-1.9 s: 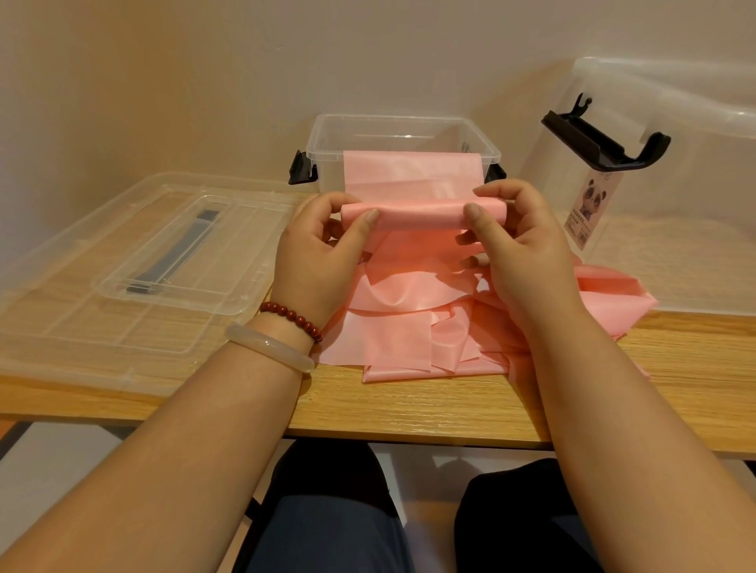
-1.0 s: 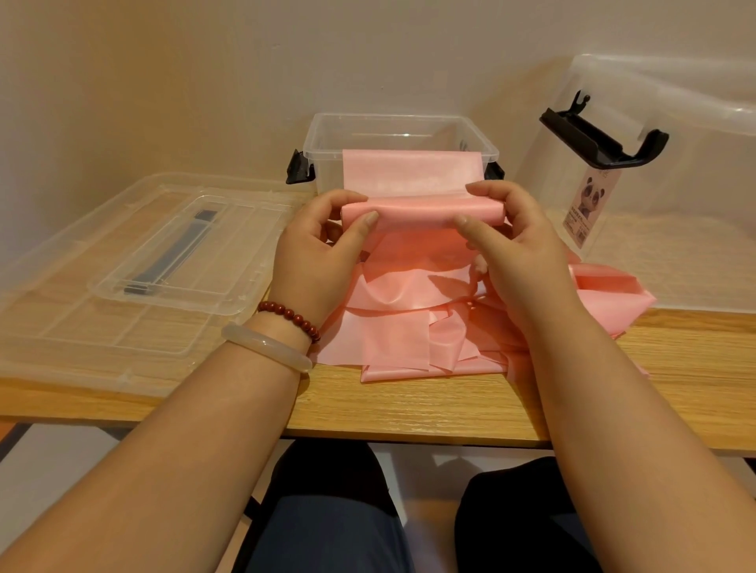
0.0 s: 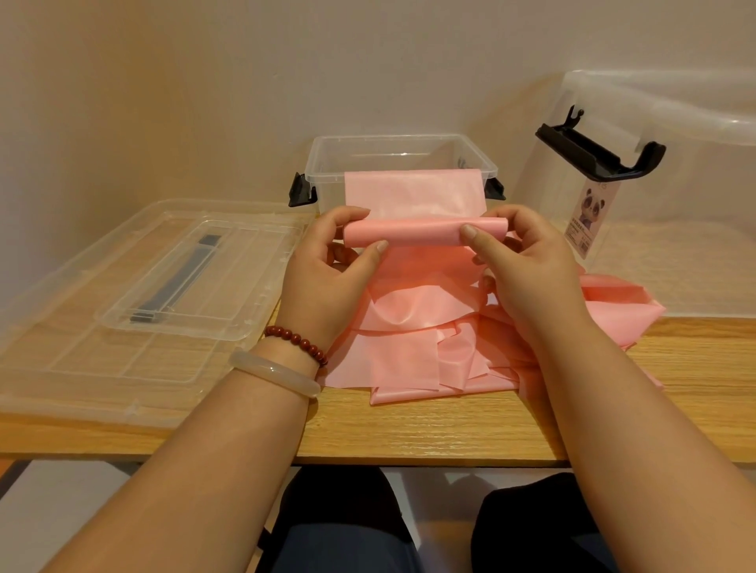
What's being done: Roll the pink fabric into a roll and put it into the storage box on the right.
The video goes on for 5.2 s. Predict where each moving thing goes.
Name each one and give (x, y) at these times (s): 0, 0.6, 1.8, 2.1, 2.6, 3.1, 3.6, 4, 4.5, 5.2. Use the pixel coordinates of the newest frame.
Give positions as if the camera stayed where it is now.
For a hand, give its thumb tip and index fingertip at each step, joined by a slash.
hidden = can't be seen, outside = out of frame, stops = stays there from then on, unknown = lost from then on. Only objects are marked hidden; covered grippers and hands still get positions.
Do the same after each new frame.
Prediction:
left hand: (381, 243)/(369, 208) (381, 239)/(365, 205) (378, 236)/(371, 216) (369, 236)/(367, 219) (364, 234)/(367, 211) (359, 238)/(370, 221) (362, 238)/(369, 212) (363, 241)/(368, 222) (360, 253)/(369, 217) (365, 238)/(364, 210)
right hand: (466, 225)/(473, 220) (465, 226)/(473, 213) (474, 225)/(472, 215) (471, 229)/(483, 208) (468, 231)/(473, 208) (474, 230)/(476, 198) (478, 216)/(486, 210) (466, 229)/(472, 202) (467, 231)/(470, 201) (473, 229)/(482, 200)

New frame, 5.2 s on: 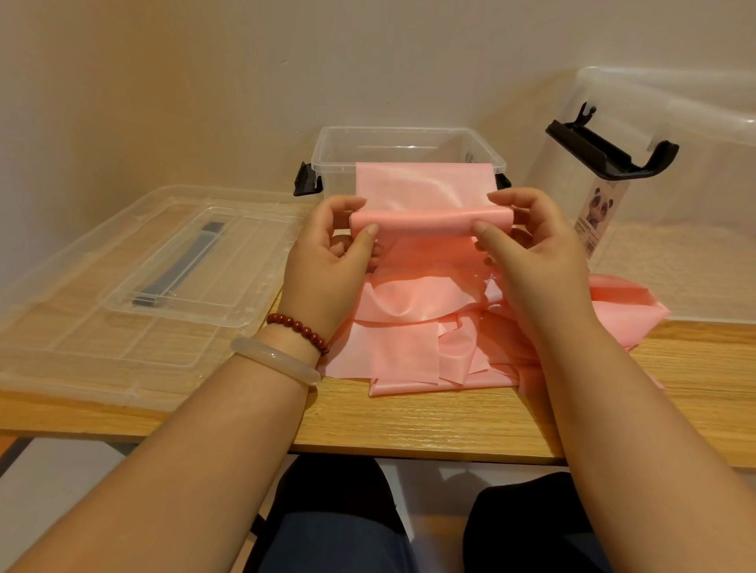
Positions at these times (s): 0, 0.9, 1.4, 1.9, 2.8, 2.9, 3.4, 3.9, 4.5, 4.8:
left hand: (369, 230)/(369, 201) (365, 225)/(369, 201) (362, 220)/(367, 194) (364, 227)/(369, 201) (368, 226)/(363, 193) (367, 226)/(363, 201) (361, 218)/(359, 189) (367, 228)/(374, 197) (370, 232)/(369, 198) (368, 225)/(369, 202)
right hand: (478, 224)/(488, 195) (486, 216)/(484, 199) (484, 217)/(488, 194) (487, 222)/(488, 195) (494, 215)/(486, 201) (491, 217)/(489, 199) (491, 212)/(488, 206) (498, 204)/(489, 206) (494, 211)/(491, 205) (489, 214)/(485, 205)

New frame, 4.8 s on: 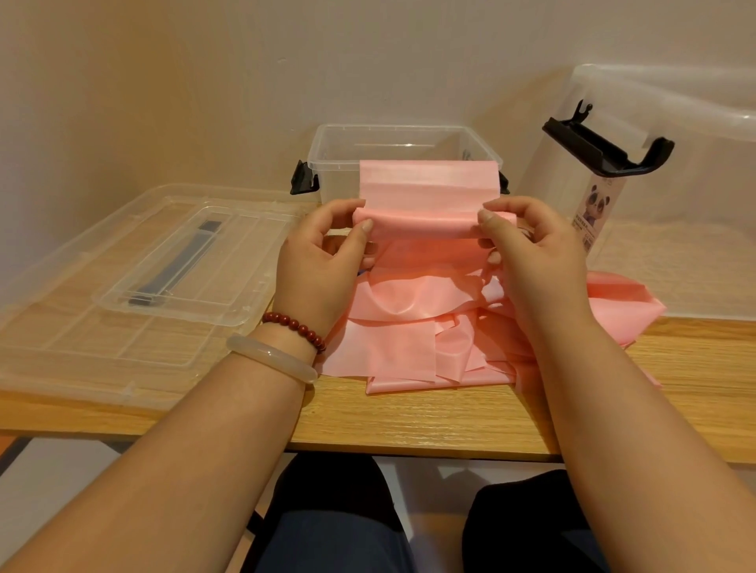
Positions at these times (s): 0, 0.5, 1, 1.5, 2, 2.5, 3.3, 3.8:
pink fabric strip: (432, 221) (431, 219) (430, 220) (430, 218) (431, 227) (428, 225) (427, 236) (424, 231)
left hand: (365, 223)/(365, 200) (360, 233)/(367, 202) (356, 225)/(365, 203) (355, 216)/(364, 193) (362, 229)/(365, 192) (369, 219)/(362, 184) (363, 210)/(368, 192) (362, 208)/(372, 217)

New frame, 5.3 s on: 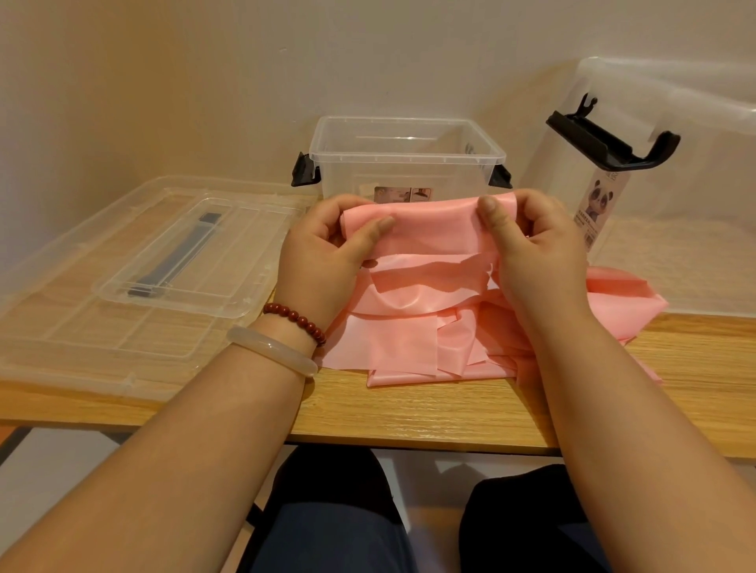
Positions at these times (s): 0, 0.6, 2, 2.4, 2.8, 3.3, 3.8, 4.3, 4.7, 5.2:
pink fabric strip: (430, 225) (430, 224) (465, 8) outside (670, 26) (612, 155) (580, 201) (567, 214) (567, 217) (563, 220)
left hand: (388, 219)/(382, 206) (402, 234)/(393, 199) outside outside outside (640, 45)/(630, 38) (604, 56)/(619, 52) (627, 46)/(625, 57) stops
right hand: (485, 191)/(482, 208) (478, 205)/(472, 201) outside outside outside (695, 148)/(679, 126) (667, 203)/(653, 181) (636, 208)/(621, 195) (625, 206)/(614, 194) (627, 214)/(610, 201)

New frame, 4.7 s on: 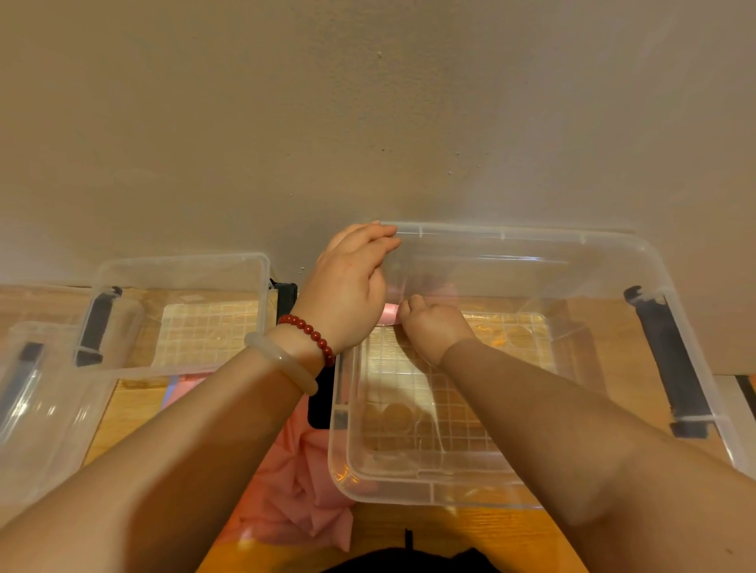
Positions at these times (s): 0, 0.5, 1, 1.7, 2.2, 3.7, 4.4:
pink fabric strip: (392, 313) (389, 315) (391, 317) (417, 331) stops
pink fabric strip: (287, 467) (287, 467) (287, 467) (287, 467) (287, 467) (287, 467) (214, 454)
left hand: (367, 263)/(394, 240) (366, 261)/(393, 239) (366, 261)/(393, 239) (344, 269)/(354, 238) (181, 356)/(211, 319) (183, 507)/(197, 452) (180, 459)/(201, 429)
right hand: (422, 334)/(419, 316) (422, 343)/(414, 323) (407, 321)/(408, 309) (389, 271)/(401, 278) (219, 341)/(230, 353) (191, 492)/(202, 454) (251, 449)/(254, 412)

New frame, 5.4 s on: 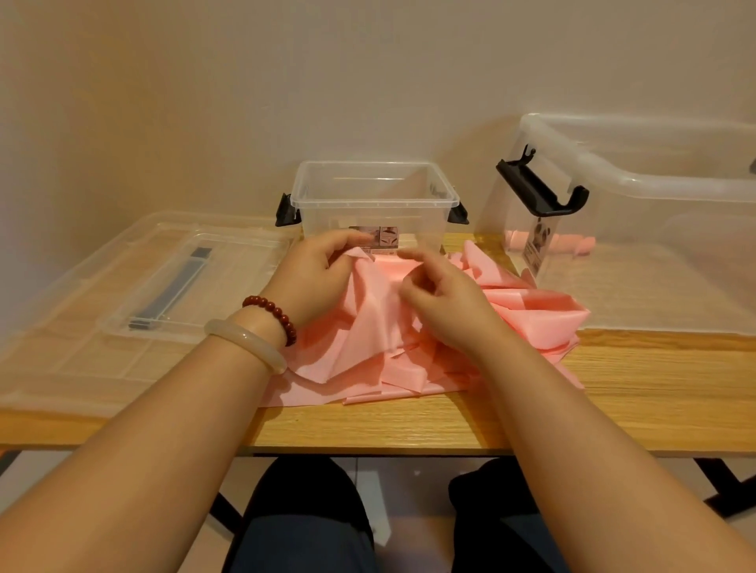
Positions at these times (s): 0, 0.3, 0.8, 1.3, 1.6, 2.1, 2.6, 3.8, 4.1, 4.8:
pink fabric strip: (372, 310) (380, 292) (392, 277) (406, 269) (419, 268) (389, 277) (428, 286) (431, 289) (399, 277) (403, 227)
left hand: (350, 250)/(375, 235) (376, 261)/(379, 282) (386, 260)/(396, 238) (328, 260)/(370, 230) (396, 261)/(388, 232) (345, 247)/(362, 241) (353, 258)/(359, 251) (383, 270)/(384, 265) (361, 212)/(367, 201) (404, 202)/(380, 155)
right hand: (398, 279)/(390, 261) (412, 247)/(409, 253) (424, 251)/(429, 256) (468, 241)/(456, 241) (466, 224)/(454, 234) (417, 296)/(421, 250) (516, 228)/(507, 226) (498, 242)/(495, 234) (431, 285)/(434, 269) (442, 199)/(421, 148)

